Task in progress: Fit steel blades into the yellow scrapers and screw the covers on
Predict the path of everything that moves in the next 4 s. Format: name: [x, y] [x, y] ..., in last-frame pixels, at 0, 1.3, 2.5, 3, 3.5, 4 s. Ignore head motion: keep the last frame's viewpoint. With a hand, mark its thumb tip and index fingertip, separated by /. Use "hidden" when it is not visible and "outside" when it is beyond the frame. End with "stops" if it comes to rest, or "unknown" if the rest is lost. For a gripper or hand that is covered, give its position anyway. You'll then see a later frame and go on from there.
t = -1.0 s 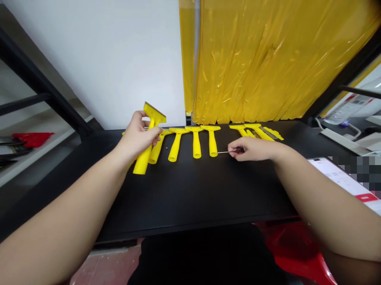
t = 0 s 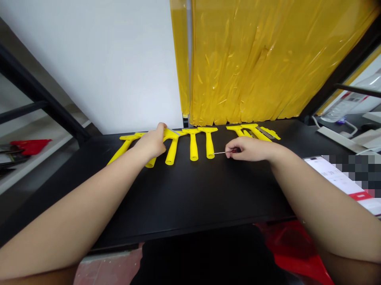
yellow scraper with blade: [167, 135] [199, 157] [200, 173] [199, 162] [200, 156] [200, 154]
small screwdriver: [229, 151] [219, 149] [199, 152] [228, 129] [212, 151] [206, 154]
left hand: [163, 148]/[165, 129] [189, 160]/[204, 139] [199, 176]/[201, 164] [196, 167]/[204, 157] [198, 164]/[203, 159] [198, 164]/[202, 161]
right hand: [233, 158]/[230, 160] [215, 158]/[214, 158] [210, 176]/[209, 174] [218, 141]/[223, 141] [209, 160]/[209, 159] [205, 163]/[211, 155]

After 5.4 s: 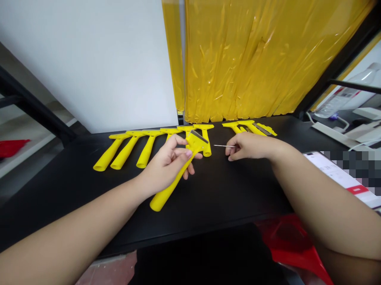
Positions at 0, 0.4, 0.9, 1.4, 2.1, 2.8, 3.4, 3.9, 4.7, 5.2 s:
yellow scraper with blade: [180, 170] [182, 177] [188, 185] [187, 187] [188, 193] stops
small screwdriver: [229, 146] [226, 133] [209, 149] [208, 150] [212, 151] [216, 146] [214, 149] [212, 151] [210, 151] [212, 155]
left hand: [194, 152]/[187, 150] [200, 156]/[196, 157] [207, 166]/[205, 166] [207, 170]/[206, 169] [210, 177]/[212, 178] [210, 178]/[211, 180] stops
right hand: [230, 160]/[229, 158] [219, 146]/[222, 147] [205, 162]/[205, 160] [206, 167]/[208, 160] [218, 163]/[213, 154] [217, 145]/[220, 126] [217, 149]/[219, 133] [211, 152]/[214, 138] [213, 145]/[216, 140] [213, 149]/[218, 142]

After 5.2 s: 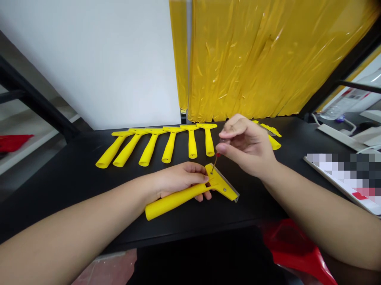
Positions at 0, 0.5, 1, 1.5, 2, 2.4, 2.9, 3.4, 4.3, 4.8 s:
yellow scraper with blade: [189, 193] [189, 193] [189, 193] [189, 193] [189, 194] [182, 165] [175, 167] [191, 150] [211, 126] [192, 145]
small screwdriver: [217, 154] [218, 158] [218, 154] [219, 157] [222, 152] [223, 134] [214, 138] [211, 161] [232, 136] [208, 173]
left hand: [214, 179]/[213, 182] [214, 179]/[214, 182] [215, 179]/[213, 182] [215, 180]/[213, 183] [213, 177]/[211, 175] [194, 145]/[182, 141] [188, 147]/[174, 138] unknown
right hand: [219, 149]/[224, 142] [222, 152]/[225, 146] [219, 148]/[226, 142] [223, 154]/[217, 146] [220, 149]/[228, 149] [224, 143]/[222, 139] [216, 141]/[219, 150] [205, 172]/[208, 167] [222, 143]/[216, 135] [205, 181]/[191, 167]

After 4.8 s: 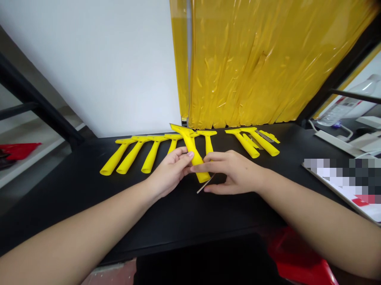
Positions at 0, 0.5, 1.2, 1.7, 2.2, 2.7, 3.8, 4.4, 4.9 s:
yellow scraper with blade: [193, 153] [218, 137] [223, 142] [226, 145] stops
small screwdriver: [210, 180] [223, 145] [226, 151] [231, 150] [248, 136] [250, 136] [249, 134] [255, 135] [251, 138]
yellow scraper body: [244, 142] [244, 142] [244, 142] [244, 142] [244, 142] [249, 143] [203, 177] [204, 182] [205, 183]
yellow scraper body: [264, 142] [264, 142] [264, 142] [264, 142] [264, 142] [264, 142] [264, 142] [264, 142] [248, 133]
left hand: [196, 153]/[196, 152] [207, 175]/[211, 168] [208, 183]/[212, 184] [208, 183]/[212, 184] [209, 183]/[212, 185] [208, 186]/[212, 185] [203, 163]/[202, 173] [206, 167]/[204, 177] [207, 169]/[204, 178]
right hand: [206, 188]/[193, 174] [216, 153]/[214, 146] [223, 158]/[222, 156] [228, 155]/[224, 148] [240, 145]/[245, 141] [244, 144]/[247, 138] [249, 141]/[245, 140] [257, 143]/[251, 141] [248, 147]/[247, 146]

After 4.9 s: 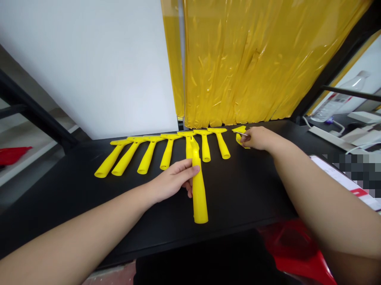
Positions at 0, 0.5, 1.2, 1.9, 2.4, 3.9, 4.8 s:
small screwdriver: [246, 135] [241, 144] [256, 128] [274, 117] [240, 142] [240, 141] [201, 171]
yellow scraper body: [198, 182] [198, 181] [198, 181] [198, 181] [198, 183] [183, 173] [178, 171]
yellow scraper body: [242, 131] [247, 133] [256, 139] stops
yellow blade cover: [241, 142] [236, 148] [241, 154] [241, 154] [241, 155] [213, 190] [214, 191]
steel blade: hidden [248, 158] [247, 153] [247, 153] [249, 160] [230, 192] [230, 192]
left hand: [203, 167]/[200, 177] [202, 167]/[199, 177] [202, 167]/[199, 177] [203, 168]/[199, 177] [204, 170]/[197, 178] [190, 159]/[189, 164] [187, 157]/[186, 161]
right hand: [244, 145]/[243, 144] [241, 158]/[243, 155] [247, 139]/[252, 138] [260, 125]/[265, 128] [233, 148]/[235, 145] [240, 143]/[238, 143] [208, 181]/[205, 183]

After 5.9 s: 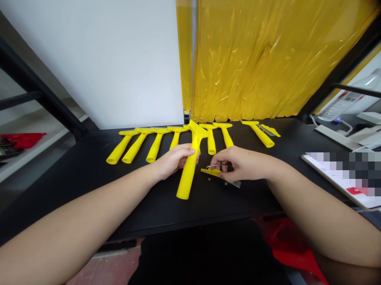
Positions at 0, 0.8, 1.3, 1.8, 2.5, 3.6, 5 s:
small screwdriver: [221, 165] [233, 147] [251, 152] [253, 154] [253, 154] [253, 154] hidden
yellow scraper body: [190, 160] [190, 160] [189, 160] [189, 160] [189, 161] [190, 162] [185, 153]
yellow blade cover: [213, 172] [229, 168] stops
steel blade: [232, 181] [232, 181] [232, 181] [224, 176] [233, 190] [222, 182] [225, 119]
left hand: [197, 151]/[197, 157] [191, 152]/[200, 154] [191, 151]/[200, 153] [192, 152]/[201, 153] [193, 152]/[202, 153] [193, 153]/[202, 154] [190, 138]/[198, 146]
right hand: [225, 177]/[214, 174] [230, 159]/[232, 158] [246, 149]/[251, 150] [236, 189]/[228, 184] [254, 216]/[237, 199] [238, 192]/[226, 189] [221, 127]/[226, 125]

